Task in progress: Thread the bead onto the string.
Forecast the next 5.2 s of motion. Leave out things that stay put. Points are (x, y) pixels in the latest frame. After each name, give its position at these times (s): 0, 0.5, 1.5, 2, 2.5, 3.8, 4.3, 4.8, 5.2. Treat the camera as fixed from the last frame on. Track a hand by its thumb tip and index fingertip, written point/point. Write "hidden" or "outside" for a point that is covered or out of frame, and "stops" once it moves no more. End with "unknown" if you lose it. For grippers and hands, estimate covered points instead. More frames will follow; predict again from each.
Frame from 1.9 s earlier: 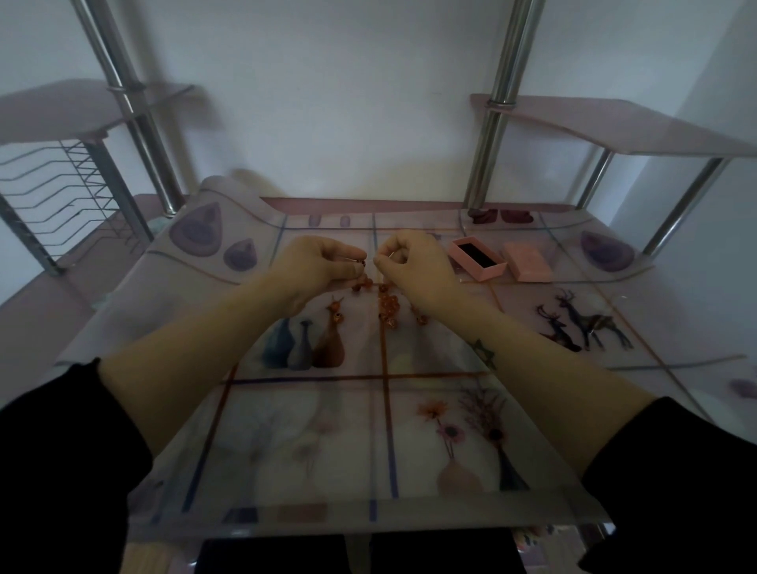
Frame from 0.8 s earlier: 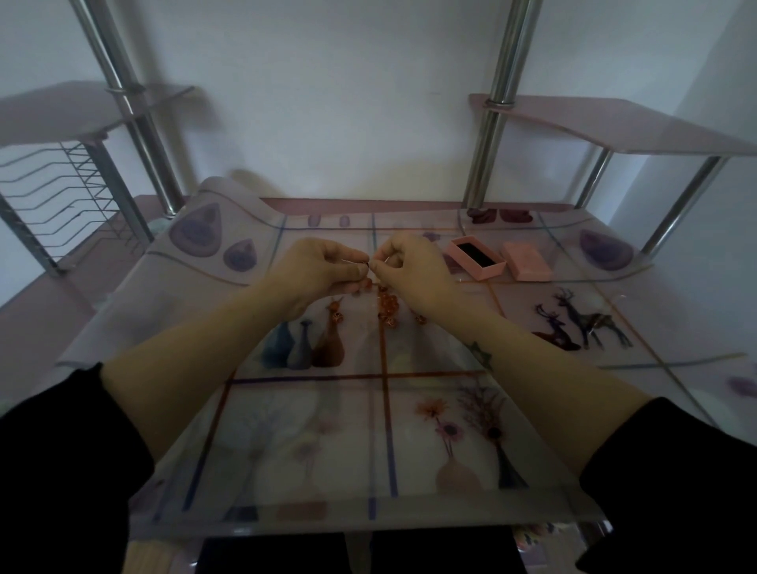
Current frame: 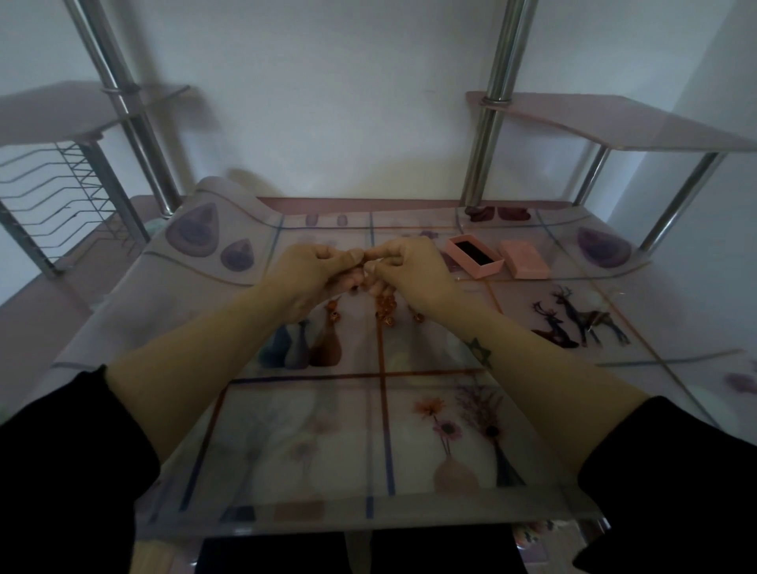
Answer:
thin beading string: (367, 262) (363, 250) (350, 281) (364, 263) (365, 266) (361, 266) (360, 267) (360, 266) (363, 253)
amber bead: (331, 304) (331, 304) (346, 279) (354, 266) (353, 262) (355, 263) (355, 265) (355, 264) hidden
left hand: (360, 251)/(361, 263) (359, 231)/(359, 247) (339, 304)/(339, 300) (350, 271)/(358, 269) (351, 263)/(362, 264) (354, 262)/(359, 262) (354, 264)/(360, 264) (355, 259)/(360, 265) (353, 247)/(363, 250)
right hand: (371, 265)/(364, 256) (386, 263)/(365, 245) (351, 279)/(352, 281) (367, 262)/(369, 265) (370, 263)/(369, 267) (360, 264)/(366, 268) (360, 266)/(361, 270) (361, 265)/(360, 262) (372, 257)/(357, 249)

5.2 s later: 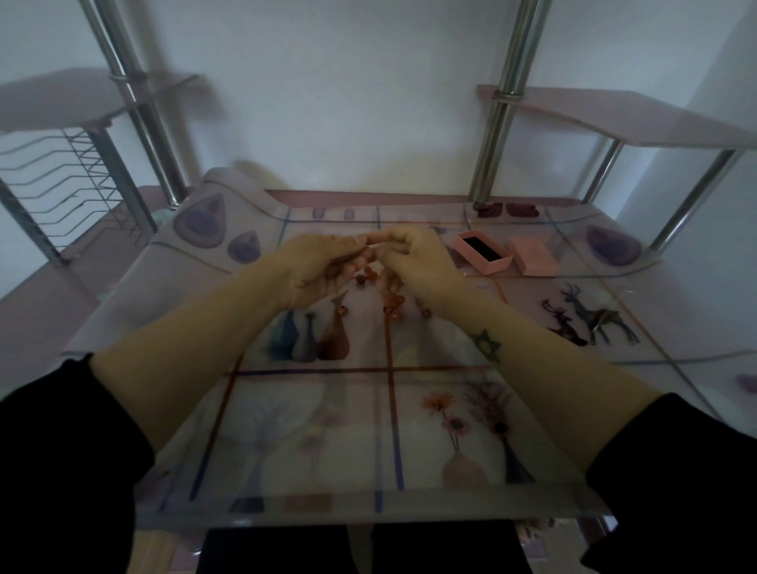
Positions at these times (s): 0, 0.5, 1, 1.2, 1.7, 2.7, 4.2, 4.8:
thin beading string: (371, 247) (367, 268) (377, 264) (379, 264) (371, 270) (371, 273) (379, 257) (381, 258)
amber bead: (342, 311) (342, 311) (358, 283) (364, 272) (357, 270) (363, 273) hidden hidden
left hand: (362, 241)/(371, 244) (354, 294)/(350, 290) (358, 287)/(364, 285) (359, 273)/(369, 272) (354, 272)/(363, 271) (358, 273)/(364, 270) (364, 237)/(364, 249) (375, 267)/(373, 264)
right hand: (381, 251)/(365, 243) (373, 265)/(374, 266) (378, 263)/(381, 263) (379, 259)/(384, 259) (371, 267)/(375, 267) (369, 272)/(374, 270) (383, 256)/(383, 259) (385, 254)/(386, 258)

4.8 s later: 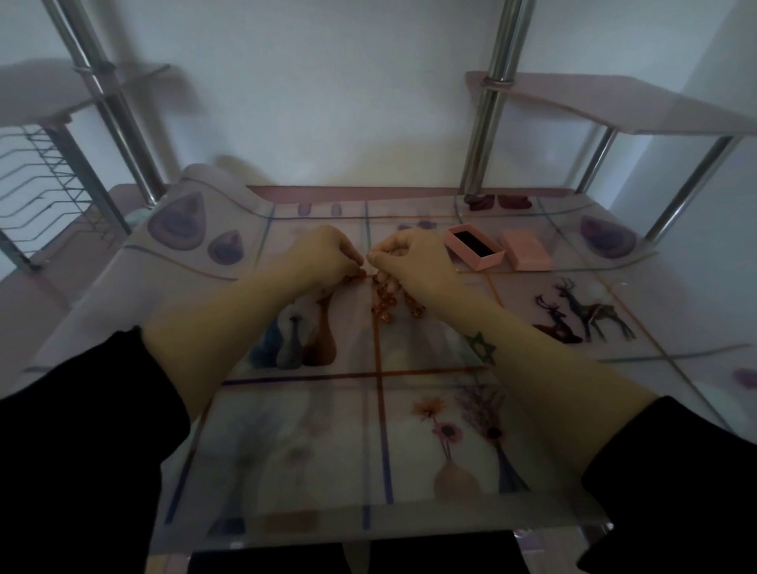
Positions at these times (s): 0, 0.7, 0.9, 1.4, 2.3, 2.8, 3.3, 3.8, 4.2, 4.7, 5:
thin beading string: (368, 257) (368, 261) (366, 261) (360, 263) stops
amber bead: (358, 272) (352, 256) stops
left hand: (363, 265)/(361, 262) (360, 263)/(351, 269) (356, 258)/(350, 263) (343, 256)/(354, 258) stops
right hand: (372, 253)/(373, 257) (370, 256)/(372, 260) (369, 256)/(370, 259) (358, 260)/(363, 267) (357, 261)/(361, 270) (352, 263)/(361, 275) (354, 262)/(361, 277) (352, 262)/(361, 277) (356, 261)/(362, 274) (356, 260)/(359, 270) (357, 258)/(359, 263)

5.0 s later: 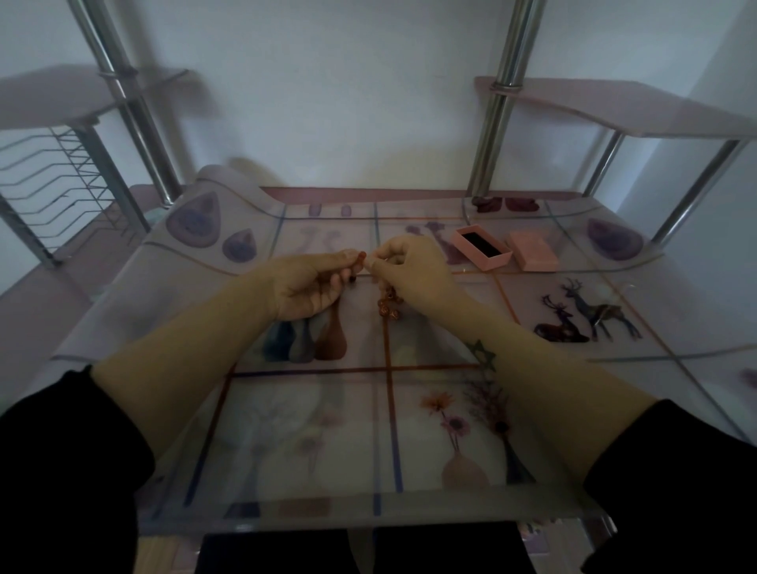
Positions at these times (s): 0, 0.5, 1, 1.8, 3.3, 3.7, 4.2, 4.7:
thin beading string: (368, 260) (370, 243) (367, 258) stops
dark amber bead: (351, 279) (351, 279) (353, 268) (356, 250) stops
left hand: (357, 257)/(362, 262) (364, 238)/(370, 242) (356, 274)/(355, 268) (351, 248)/(361, 252) stops
right hand: (368, 256)/(369, 262) (376, 244)/(363, 235) (370, 257)/(369, 263) (370, 252)/(371, 254) (373, 247)/(376, 249) (374, 248)/(377, 249) (373, 249)/(376, 250) (371, 254)/(374, 255)

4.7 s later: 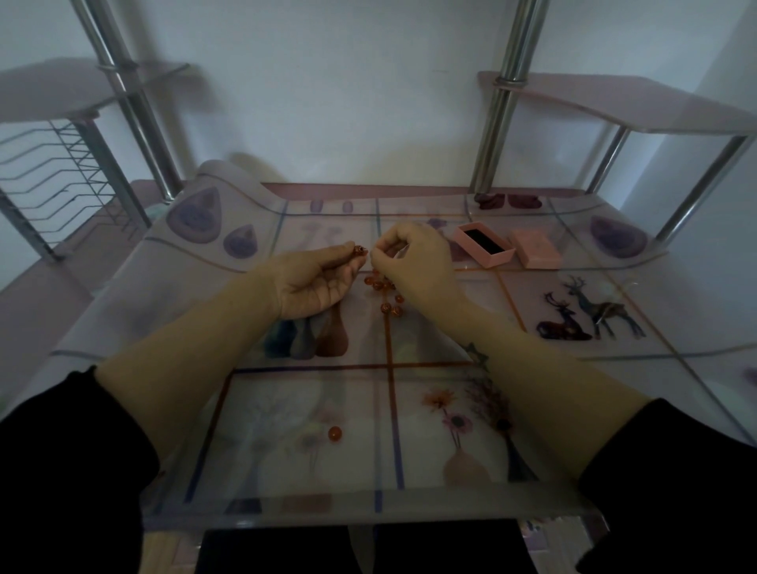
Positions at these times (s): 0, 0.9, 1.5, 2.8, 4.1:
thin beading string: (371, 252) (367, 253) (373, 235) (364, 262) (360, 323)
left hand: (356, 248)/(365, 252) (359, 248)/(364, 255) (367, 214)/(375, 225) (359, 251)/(362, 263) (338, 435)/(347, 422)
right hand: (373, 250)/(376, 251) (368, 250)/(369, 251) (373, 236)/(358, 229) (363, 268)/(363, 264) (361, 324)/(361, 328)

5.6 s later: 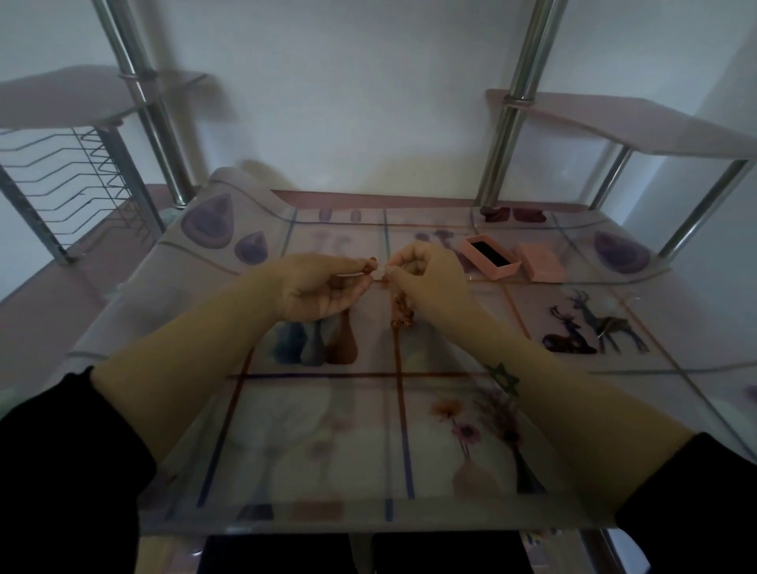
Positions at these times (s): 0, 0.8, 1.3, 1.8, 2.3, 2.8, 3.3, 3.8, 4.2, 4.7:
thin beading string: (386, 271) (379, 274) (380, 276) (377, 276) (376, 274) (376, 266) (378, 254) (394, 259) (389, 263) (383, 270)
amber bead: hidden hidden hidden hidden hidden hidden (396, 323) (396, 323) (387, 301) (377, 275)
left hand: (368, 265)/(377, 269) (368, 269)/(378, 270) (369, 272)/(381, 274) (371, 274)/(381, 275) (371, 267)/(379, 272) (378, 253)/(383, 261) (391, 215)/(390, 226) (389, 296)/(389, 295) (397, 324)/(398, 317) (373, 277)/(382, 277)
right hand: (387, 266)/(392, 268) (381, 268)/(386, 269) (381, 273)/(385, 272) (378, 274)/(381, 273) (376, 272)/(381, 270) (373, 267)/(377, 261) (388, 256)/(379, 243) (397, 257)/(397, 262) (390, 260)/(391, 263) (385, 264)/(390, 267)

